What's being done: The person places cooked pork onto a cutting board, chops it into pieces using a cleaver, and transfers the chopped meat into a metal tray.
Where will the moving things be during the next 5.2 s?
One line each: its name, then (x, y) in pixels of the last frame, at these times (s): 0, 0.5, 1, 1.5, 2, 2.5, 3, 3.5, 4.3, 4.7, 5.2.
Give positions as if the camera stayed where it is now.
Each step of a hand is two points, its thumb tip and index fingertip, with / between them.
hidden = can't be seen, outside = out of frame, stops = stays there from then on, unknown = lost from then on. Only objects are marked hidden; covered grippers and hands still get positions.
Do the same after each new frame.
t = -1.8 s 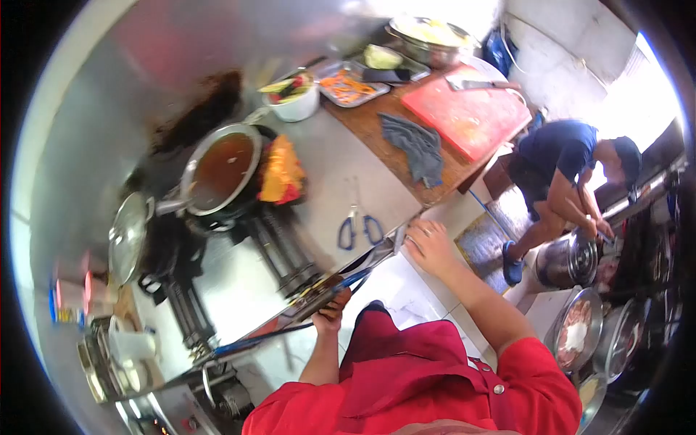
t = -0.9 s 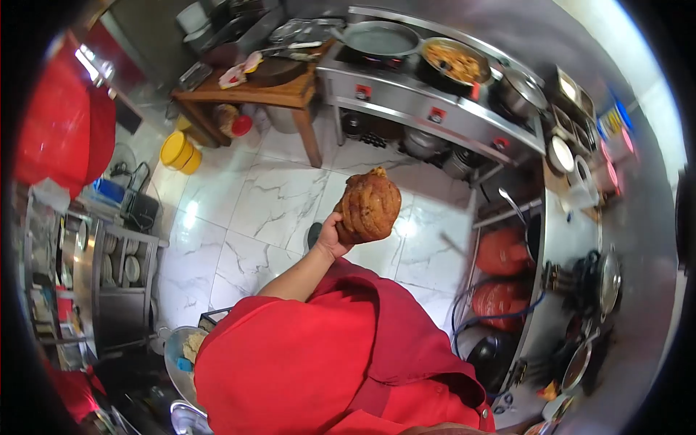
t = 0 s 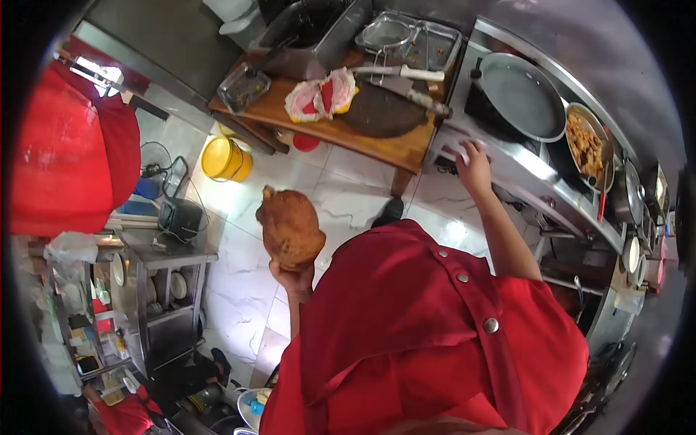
roasted pork joint: (290, 227) (300, 140) (378, 95) (370, 88) (371, 86) (384, 74) (384, 80) (387, 87) stops
steel cleaver: (405, 92) (393, 67) (404, 70) (424, 66) (419, 100) (424, 126) (411, 96) (413, 77) (403, 66) (405, 78) (404, 91)
left hand: (276, 257)/(282, 233) (281, 162)/(285, 150) (367, 86)/(374, 93) (325, 101)/(313, 83) (367, 107)/(338, 85) (359, 74)/(367, 50) (376, 87)/(375, 53) (384, 99)/(378, 59) stops
right hand: (460, 155)/(462, 143) (412, 85)/(414, 86) (417, 91)/(420, 96) (426, 116)/(428, 115) (419, 131)/(430, 119) (430, 167)/(440, 161) (412, 127)/(423, 124) (412, 112)/(422, 108) (398, 94)/(411, 94) (400, 111)/(412, 112) (401, 128)/(410, 128)

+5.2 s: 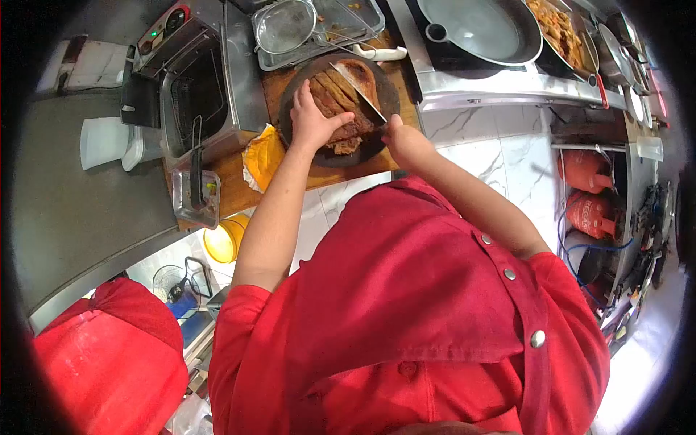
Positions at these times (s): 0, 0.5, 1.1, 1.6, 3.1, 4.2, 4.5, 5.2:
steel cleaver: (359, 92) (379, 84) (345, 43) (350, 69) (337, 89) (343, 86) (344, 92) (343, 71)
right hand: (387, 139)/(395, 131) (403, 125)/(413, 119) (380, 108)/(386, 99) (386, 115)/(395, 108) (367, 127)/(377, 118) (366, 127)/(378, 117) (368, 132)/(379, 124) (381, 126)/(393, 119)

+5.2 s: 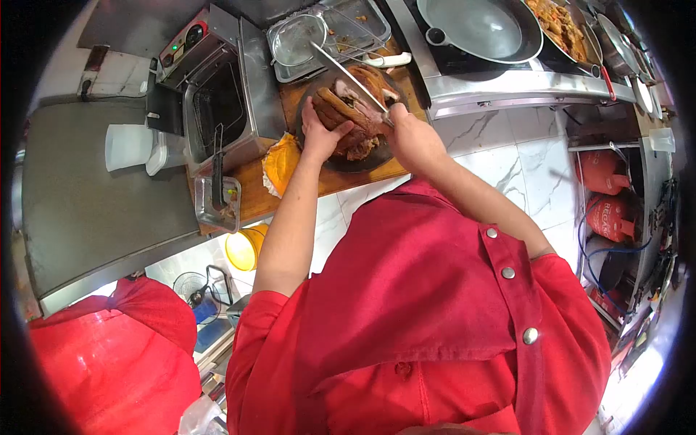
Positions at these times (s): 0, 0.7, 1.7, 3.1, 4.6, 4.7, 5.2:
steel cleaver: (349, 77) (344, 106) (332, 97) (366, 111) (316, 96) (309, 95) (314, 98)
right hand: (388, 127)/(399, 121) (376, 145)/(389, 137) (359, 129)/(370, 116) (397, 145)/(411, 140) (347, 126)/(358, 115) (338, 126)/(349, 115) (349, 128)/(356, 118)

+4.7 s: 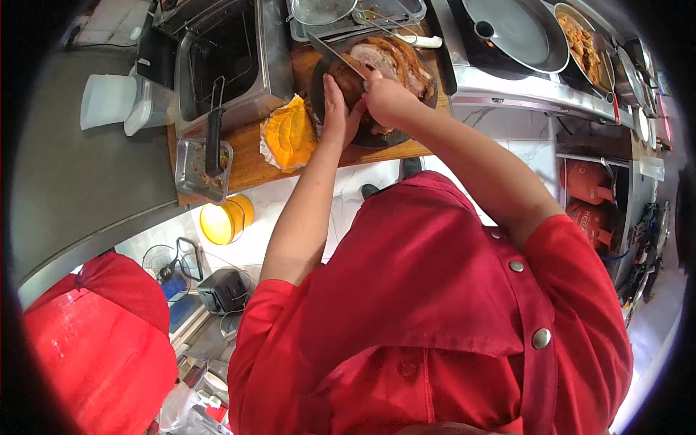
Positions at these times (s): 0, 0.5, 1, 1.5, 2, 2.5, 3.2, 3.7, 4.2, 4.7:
steel cleaver: (338, 57) (340, 62) (362, 72) (372, 87) (384, 83) (375, 68) (367, 80) (373, 67) (347, 83) (334, 72)
curved pork end slice: hidden hidden hidden hidden hidden hidden hidden (324, 77) (323, 108) (322, 110)
left hand: (368, 103)/(328, 75) (366, 102)/(329, 75) (366, 103)/(331, 76) (368, 102)/(330, 77) (367, 96)/(321, 76) (351, 95)/(324, 88) (345, 101)/(324, 92) (346, 88)/(323, 91) (325, 102)/(335, 105) (317, 107)/(329, 103)
right hand: (367, 95)/(378, 86) (376, 100)/(383, 91) (394, 116)/(399, 102) (407, 124)/(411, 117) (411, 120)/(420, 115) (404, 113)/(412, 96) (399, 115)/(404, 109) (403, 104)/(410, 92) (384, 111)/(391, 106) (387, 108)/(394, 98)

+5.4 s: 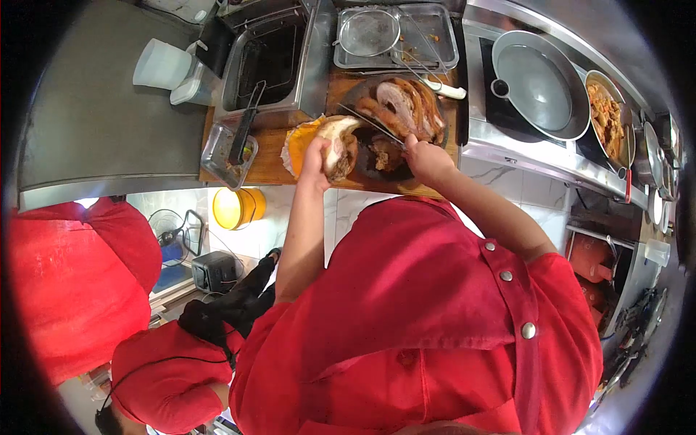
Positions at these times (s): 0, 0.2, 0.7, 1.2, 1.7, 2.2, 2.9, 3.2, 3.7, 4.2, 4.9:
steel cleaver: (372, 123) (377, 120) (469, 112) (476, 152) (449, 126) (422, 126) (446, 139) (434, 136) (427, 147) (402, 132) (386, 134)
small metal tray: (228, 154) (228, 154) (228, 154) (228, 154) (225, 152) (258, 157) stops
curved pork end slice: (339, 146) (316, 134) (357, 70) (373, 46) (362, 61) stops
left hand: (328, 136)/(343, 132) (301, 134)/(319, 125) (365, 67)/(355, 66) (385, 48)/(367, 35) (248, 179)/(238, 170) (290, 168)/(285, 159) (266, 166)/(264, 167) (277, 176)/(278, 171) (352, 163)/(340, 147) (388, 165)/(371, 140) (371, 162)/(364, 148)
right hand: (410, 157)/(416, 150) (410, 155)/(419, 145) (480, 167)/(484, 170) (483, 200)/(484, 200) (461, 174)/(463, 173) (431, 177)/(433, 173) (444, 191)/(447, 187) (439, 187)/(442, 184) (441, 199)/(452, 197) (429, 171)/(439, 167) (417, 176)/(422, 161)

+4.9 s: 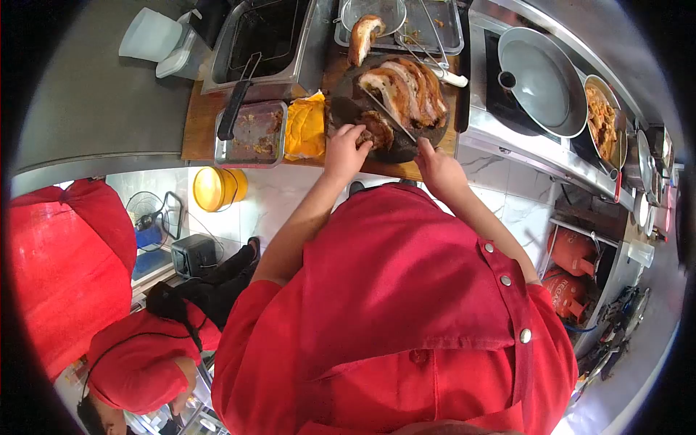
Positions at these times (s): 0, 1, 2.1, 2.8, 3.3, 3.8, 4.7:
steel cleaver: (388, 114) (372, 115) (355, 86) (400, 109) (402, 108) (394, 113) (376, 106)
left hand: (370, 142)/(363, 127) (368, 146)/(364, 141) (366, 149)/(363, 146) (370, 153)/(387, 119) (385, 156)/(389, 126) (386, 145)/(370, 117) (379, 144)/(364, 123)
right hand: (417, 159)/(423, 144) (397, 157)/(405, 151) (386, 148)/(396, 138) (426, 152)/(435, 146) (437, 140)/(443, 136) (420, 153)/(430, 147) (400, 150)/(410, 144)

